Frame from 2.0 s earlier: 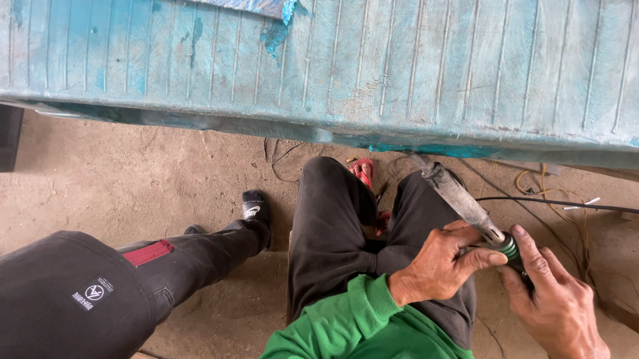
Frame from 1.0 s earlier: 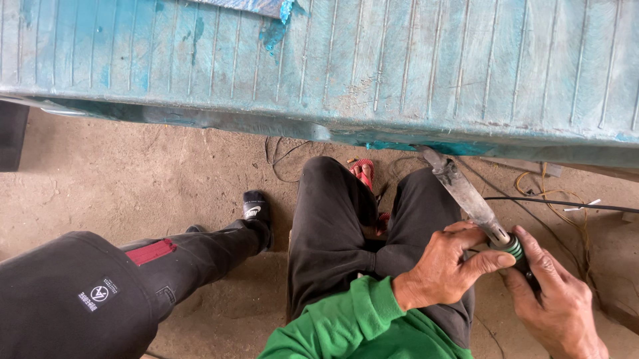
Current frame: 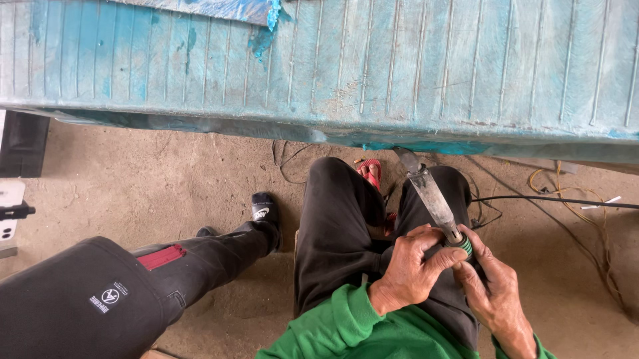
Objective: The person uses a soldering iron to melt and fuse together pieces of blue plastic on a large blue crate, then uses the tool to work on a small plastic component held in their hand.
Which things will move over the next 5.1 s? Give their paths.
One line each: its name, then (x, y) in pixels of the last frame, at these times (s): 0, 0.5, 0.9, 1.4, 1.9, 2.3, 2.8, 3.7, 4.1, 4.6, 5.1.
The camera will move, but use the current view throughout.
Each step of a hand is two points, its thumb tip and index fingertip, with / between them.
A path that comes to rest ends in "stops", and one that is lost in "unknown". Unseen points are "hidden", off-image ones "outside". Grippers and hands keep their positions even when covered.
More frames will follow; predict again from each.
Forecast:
soldering iron with green handle: (440, 211) (439, 211) (446, 212) (432, 207) (428, 204) (422, 202) (426, 211) (418, 200) (387, 197) (366, 196) (360, 194)
left hand: (463, 255)/(462, 245) (463, 254)/(462, 243) (465, 258)/(466, 245) (450, 250)/(454, 252) (445, 249)/(450, 249) (440, 248)/(446, 244) (439, 262)/(448, 255) (437, 242)/(441, 238) (399, 236)/(400, 229) (371, 234)/(368, 234) (359, 228)/(355, 223)
right hand: (459, 263)/(466, 229) (457, 262)/(467, 228) (465, 266)/(478, 230) (459, 263)/(466, 225) (452, 260)/(461, 221) (443, 254)/(453, 217) (448, 266)/(458, 230) (439, 246)/(453, 213) (402, 239)/(410, 210) (374, 244)/(378, 213) (364, 238)/(365, 212)

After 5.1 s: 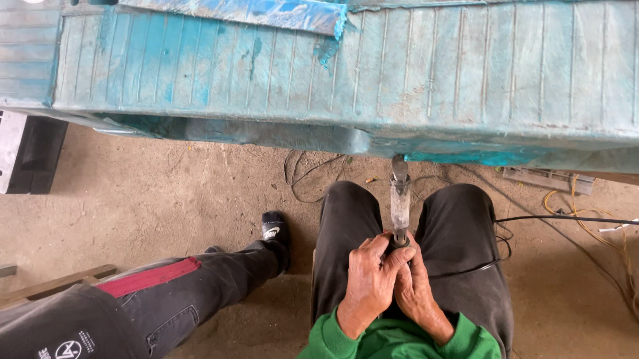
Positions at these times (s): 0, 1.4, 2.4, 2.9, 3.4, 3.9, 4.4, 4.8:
soldering iron with green handle: (400, 214) (406, 239) (434, 227) (435, 226) (431, 226) (430, 226) (441, 231) (435, 228)
left hand: (410, 248)/(403, 243) (414, 287)/(410, 277) (448, 267)/(450, 263) (447, 266)/(447, 268) (441, 267)/(443, 267) (442, 271)/(443, 271) (451, 276)/(450, 273) (445, 270)/(445, 268)
right hand: (401, 259)/(399, 233) (407, 287)/(415, 258) (439, 281)/(450, 244) (439, 277)/(456, 243) (432, 274)/(455, 243) (434, 278)/(449, 245) (438, 282)/(457, 250) (434, 277)/(455, 246)

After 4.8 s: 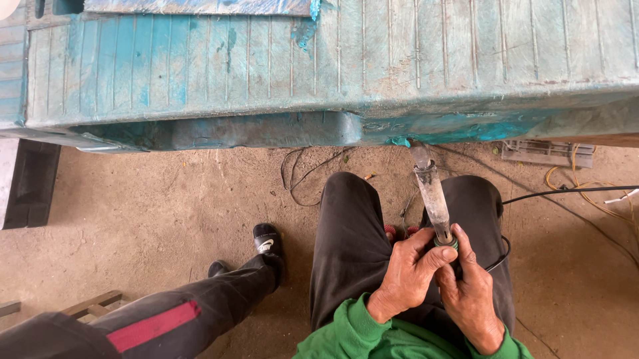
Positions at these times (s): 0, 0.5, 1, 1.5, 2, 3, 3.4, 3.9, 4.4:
soldering iron with green handle: (437, 209) (442, 214) (437, 209) (421, 209) (427, 209) (423, 212) (441, 204) (446, 201) (441, 216)
left hand: (451, 249)/(451, 248) (450, 253)/(452, 250) (448, 245)/(446, 243) (433, 242)/(431, 239) (436, 245)/(434, 242) (440, 245)/(442, 239) (463, 235)/(470, 224) (468, 234)/(473, 219) (461, 253)/(460, 247)
right hand: (441, 261)/(460, 227) (440, 264)/(460, 232) (436, 254)/(456, 225) (421, 250)/(441, 222) (428, 255)/(444, 226) (437, 254)/(451, 226) (460, 243)/(474, 215) (464, 240)/(480, 210) (460, 265)/(467, 232)

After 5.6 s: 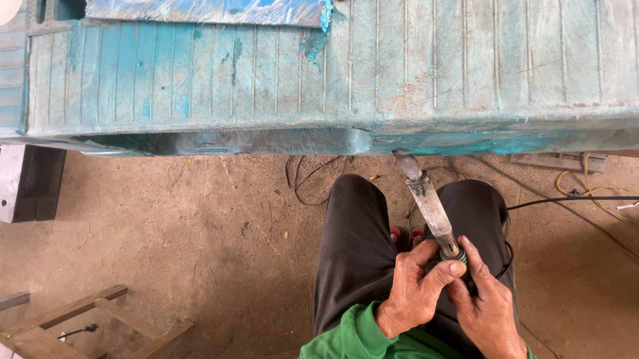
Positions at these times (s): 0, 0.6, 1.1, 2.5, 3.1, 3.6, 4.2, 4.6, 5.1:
soldering iron with green handle: (437, 220) (460, 219) (495, 220) (509, 208) (511, 207) (515, 213) (485, 211) (476, 212) (475, 209)
left hand: (458, 261)/(458, 260) (489, 264)/(487, 269) (529, 266)/(531, 269) (544, 255)/(551, 249) (552, 256)/(554, 247) (550, 273)/(565, 269) (525, 260)/(519, 251) (512, 258)/(506, 251) (512, 258)/(510, 253)
right hand: (450, 276)/(465, 240) (478, 283)/(496, 239) (523, 288)/(539, 240) (556, 265)/(572, 222) (554, 267)/(575, 221) (554, 284)/(573, 237) (520, 273)/(529, 230) (509, 274)/(518, 231) (513, 270)/(524, 226)

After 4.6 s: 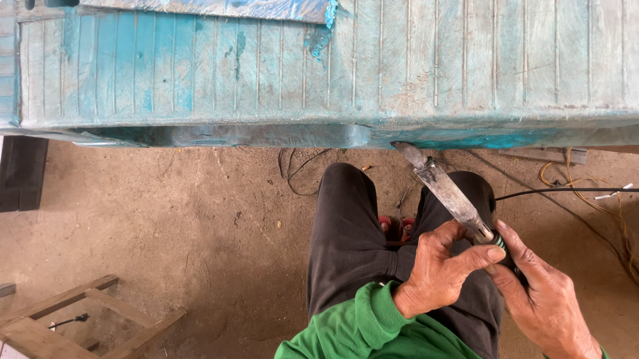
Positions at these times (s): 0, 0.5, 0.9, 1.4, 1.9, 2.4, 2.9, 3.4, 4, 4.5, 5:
soldering iron with green handle: (462, 207) (461, 205) (461, 206) (459, 207) (462, 231) (463, 205) (467, 205) (464, 212) (446, 220) (471, 215) (494, 205)
left hand: (495, 253)/(490, 246) (494, 253)/(493, 247) (492, 254)/(494, 245) (488, 255)/(490, 247) (492, 275)/(492, 265) (487, 244)/(492, 233) (489, 242)/(497, 239) (493, 262)/(491, 253) (473, 265)/(469, 258) (503, 263)/(499, 257) (529, 253)/(518, 246)
right hand: (492, 268)/(501, 226) (495, 264)/(507, 221) (496, 265)/(509, 219) (495, 264)/(508, 222) (494, 289)/(509, 242) (498, 256)/(511, 218) (498, 253)/(512, 214) (491, 269)/(505, 232) (469, 282)/(481, 242) (496, 279)/(515, 237) (519, 264)/(537, 223)

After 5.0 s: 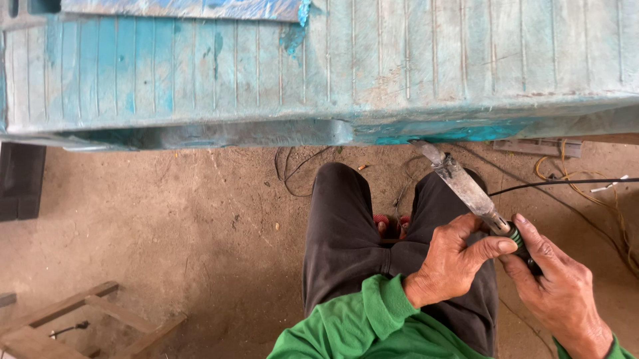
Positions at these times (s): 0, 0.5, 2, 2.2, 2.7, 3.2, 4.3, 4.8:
soldering iron with green handle: (476, 198) (484, 196) (463, 201) (459, 202) (449, 200) (449, 201) (448, 204) (439, 203)
left hand: (507, 245)/(499, 238) (515, 239)/(516, 230) (486, 235)/(484, 227) (480, 234)/(479, 230) (476, 230)/(472, 224) (477, 231)/(473, 223) (475, 240)/(470, 235) (468, 241)/(466, 237)
right hand: (505, 258)/(520, 216) (524, 253)/(538, 207) (475, 244)/(489, 215) (469, 246)/(473, 215) (467, 241)/(475, 209) (471, 242)/(481, 209) (469, 253)/(478, 219) (466, 254)/(472, 217)

